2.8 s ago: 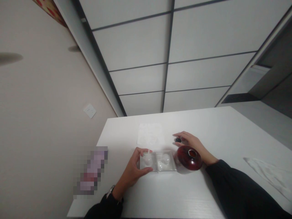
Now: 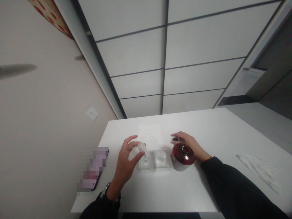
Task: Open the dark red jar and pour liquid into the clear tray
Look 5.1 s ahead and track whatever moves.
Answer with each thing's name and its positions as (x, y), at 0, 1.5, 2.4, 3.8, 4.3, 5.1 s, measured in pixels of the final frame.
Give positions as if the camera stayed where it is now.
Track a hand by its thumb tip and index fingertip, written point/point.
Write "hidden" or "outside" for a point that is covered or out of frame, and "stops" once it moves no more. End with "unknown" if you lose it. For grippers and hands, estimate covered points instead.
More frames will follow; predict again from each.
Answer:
white pump dispenser head: (142, 148) (142, 131) (143, 131) hidden hidden (142, 132)
left hand: (144, 150)/(138, 142) (144, 128)/(142, 125) (146, 131)/(145, 128) unknown

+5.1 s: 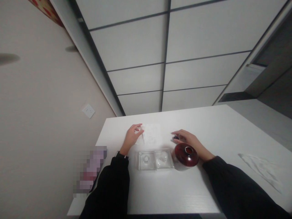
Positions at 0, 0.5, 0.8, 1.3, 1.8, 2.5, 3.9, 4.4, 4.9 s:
white pump dispenser head: (163, 156) (164, 156) (164, 156) (163, 156) (163, 154) (163, 155) (163, 155) (162, 155) (161, 145)
left hand: (144, 129)/(142, 124) (170, 175)/(169, 153) (166, 174)/(167, 153) (167, 173)/(165, 154) (164, 170)/(160, 163) (165, 172)/(163, 152) (165, 172)/(164, 152) (167, 167)/(166, 153) (163, 150)/(163, 140)

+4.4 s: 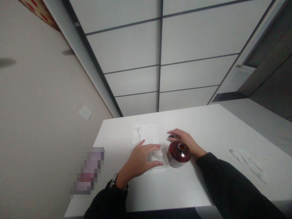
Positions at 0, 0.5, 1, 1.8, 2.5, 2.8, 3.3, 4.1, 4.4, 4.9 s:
white pump dispenser head: (158, 154) (156, 143) (155, 142) (147, 132) stops
left hand: (162, 164)/(162, 151) (157, 148)/(157, 139) (156, 147)/(156, 136) (147, 133)/(147, 126) (148, 128)/(147, 123) (139, 127)/(137, 122) (132, 132)/(130, 129) (154, 177)/(154, 145) (156, 178)/(154, 142) (154, 174)/(156, 143)
right hand: (169, 138)/(167, 135) (169, 138)/(167, 135) (169, 138)/(167, 135) (168, 138)/(167, 135) (168, 138)/(167, 135) (169, 137)/(168, 136) (175, 132)/(176, 133) (176, 131)/(179, 135) (174, 131)/(186, 139) (174, 132)/(187, 140)

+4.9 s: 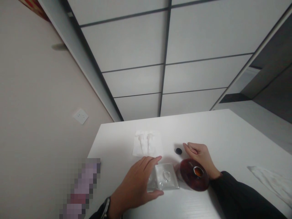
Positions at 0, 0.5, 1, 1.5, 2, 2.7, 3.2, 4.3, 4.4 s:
clear square bottle: (151, 180) (145, 179) (142, 186) (140, 210) (138, 218) outside outside outside outside
dark red jar: (193, 175) (193, 175) (212, 199) outside (170, 215) (170, 216) (171, 218) stops
left hand: (160, 197)/(162, 159) (152, 203)/(141, 157) (142, 201)/(137, 171) outside/(133, 187) outside/(137, 186) outside/(147, 193) outside/(148, 193) outside/(147, 196) outside/(147, 197)
right hand: (182, 143)/(198, 154) (199, 147)/(191, 153) (199, 205)/(204, 171) outside/(172, 191) outside/(167, 188) outside/(165, 189) outside/(164, 190) stops

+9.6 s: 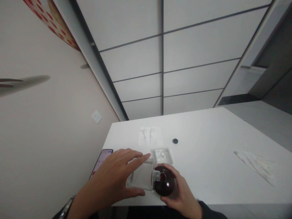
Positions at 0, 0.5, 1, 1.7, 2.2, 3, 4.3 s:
left hand: (138, 194)/(149, 157) (138, 194)/(149, 157) (139, 194)/(151, 157) (138, 193)/(152, 157) (139, 194)/(153, 159) (139, 193)/(152, 161) (140, 191)/(154, 161)

